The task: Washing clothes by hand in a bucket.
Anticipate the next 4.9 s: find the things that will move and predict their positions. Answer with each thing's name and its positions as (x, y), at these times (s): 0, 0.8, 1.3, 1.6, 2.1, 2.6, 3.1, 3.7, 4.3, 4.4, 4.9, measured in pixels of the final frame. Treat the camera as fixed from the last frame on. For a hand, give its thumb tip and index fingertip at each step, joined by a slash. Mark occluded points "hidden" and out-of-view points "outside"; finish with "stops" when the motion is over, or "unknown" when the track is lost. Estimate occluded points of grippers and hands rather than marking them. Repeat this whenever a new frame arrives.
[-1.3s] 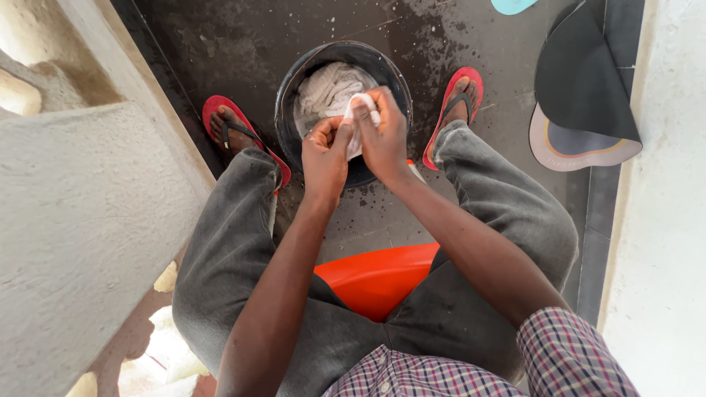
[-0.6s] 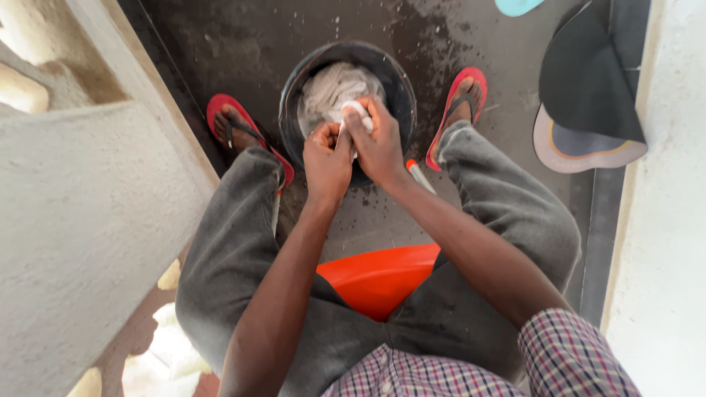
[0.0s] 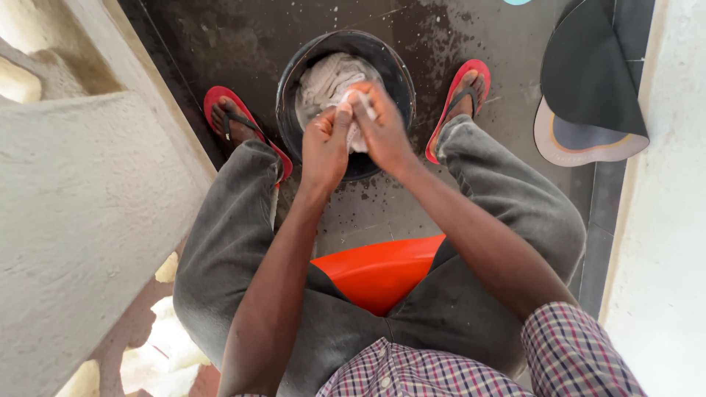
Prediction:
small white cloth: (355, 119) (342, 135) (362, 111) (362, 106) (351, 120) (354, 126) (355, 118) (353, 122) (351, 120) (346, 139) (348, 126)
left hand: (348, 103)/(357, 119) (327, 99)/(346, 112) (360, 112)/(362, 112) (369, 120)/(356, 132) (357, 119)/(355, 116) (345, 110)/(363, 122) (339, 101)/(352, 101) (331, 105)/(349, 121) (337, 97)/(349, 108) (324, 95)/(338, 117) (330, 95)/(355, 108)
right hand: (354, 100)/(351, 98) (340, 110)/(330, 113) (362, 88)/(364, 92) (367, 88)/(369, 86) (359, 101)/(352, 102) (359, 98)/(355, 106) (344, 101)/(347, 103) (340, 110)/(341, 123) (362, 105)/(356, 110) (342, 122)/(340, 132) (357, 91)/(356, 108)

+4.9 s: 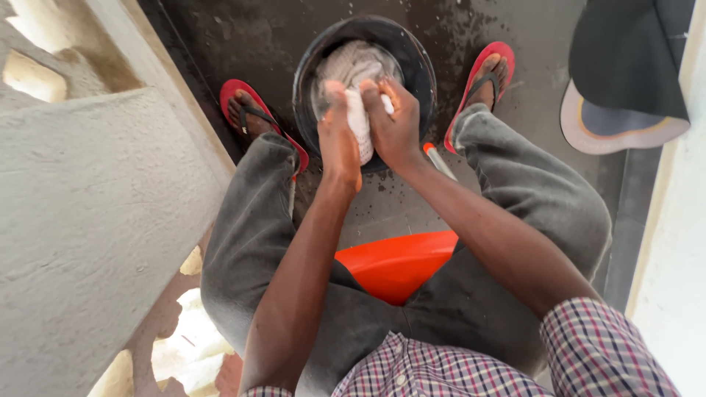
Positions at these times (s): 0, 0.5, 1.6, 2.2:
small white cloth: (361, 121) (339, 113) (348, 117) (358, 97)
left hand: (342, 89)/(367, 102) (313, 79)/(333, 93) (315, 87)/(328, 115) (373, 100)/(376, 109)
right hand: (370, 84)/(369, 102) (344, 106)/(340, 105) (373, 77)/(372, 85) (412, 35)/(408, 59)

